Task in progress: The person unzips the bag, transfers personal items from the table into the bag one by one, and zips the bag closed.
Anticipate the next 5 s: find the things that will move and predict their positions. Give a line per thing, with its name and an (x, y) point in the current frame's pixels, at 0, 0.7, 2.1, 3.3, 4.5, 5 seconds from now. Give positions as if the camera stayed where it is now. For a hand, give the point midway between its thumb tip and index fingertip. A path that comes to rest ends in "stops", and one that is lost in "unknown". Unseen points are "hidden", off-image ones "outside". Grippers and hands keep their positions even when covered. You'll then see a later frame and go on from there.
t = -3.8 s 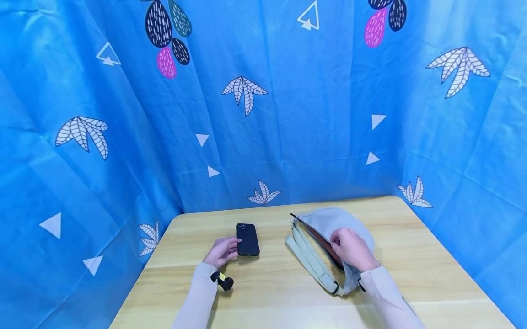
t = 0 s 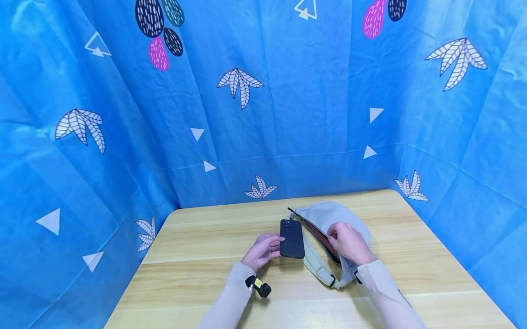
black smartphone: (291, 239) (299, 240) (306, 238) (315, 235) (320, 236) (322, 236)
left hand: (281, 239) (288, 241) (293, 239) (307, 235) (314, 237) (318, 236)

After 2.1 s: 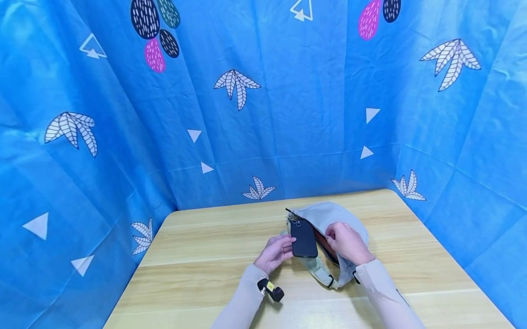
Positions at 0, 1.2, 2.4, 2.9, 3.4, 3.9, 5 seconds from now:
black smartphone: (304, 239) (313, 236) (318, 236) (320, 236) (319, 233) hidden hidden
left hand: (291, 240) (305, 236) (312, 237) (316, 237) (318, 237) (320, 236) (315, 234)

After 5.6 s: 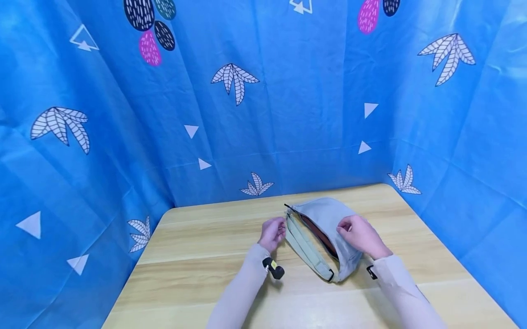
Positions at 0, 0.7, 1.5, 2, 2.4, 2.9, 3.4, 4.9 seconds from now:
light gray zippered waist bag: (329, 229) (331, 230) (332, 230) (332, 232) (330, 231) (323, 231) (311, 230) (287, 233)
left hand: (284, 221) (281, 211) (286, 211) (287, 212) (284, 214) (275, 220) (264, 231) (243, 254)
right hand: (335, 232) (373, 234) (367, 239) (368, 239) (366, 237) (361, 233) (347, 226) (314, 219)

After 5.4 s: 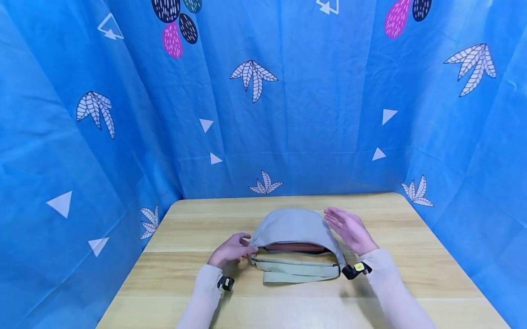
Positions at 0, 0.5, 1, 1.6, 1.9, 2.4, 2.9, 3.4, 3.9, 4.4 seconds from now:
right hand: (328, 210) (291, 215) (268, 237) (264, 249) (265, 250) (264, 251) (262, 252) stops

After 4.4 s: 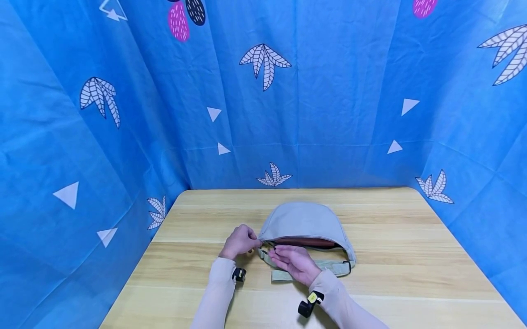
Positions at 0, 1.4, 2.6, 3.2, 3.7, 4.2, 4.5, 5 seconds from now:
right hand: (272, 251) (275, 250) (281, 250) (282, 250) (283, 249) (286, 250) (286, 251) (282, 254)

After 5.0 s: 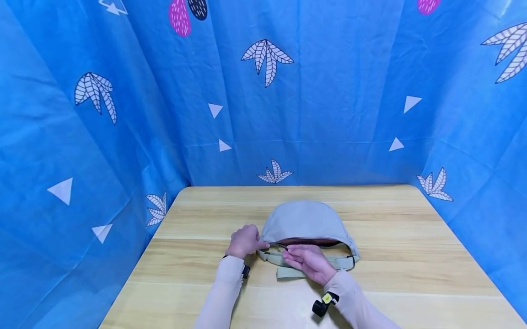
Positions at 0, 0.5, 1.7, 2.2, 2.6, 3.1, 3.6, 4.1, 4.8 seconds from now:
right hand: (284, 251) (287, 250) (293, 248) (295, 248) (296, 249) (298, 249) (308, 248) (307, 243) (307, 248)

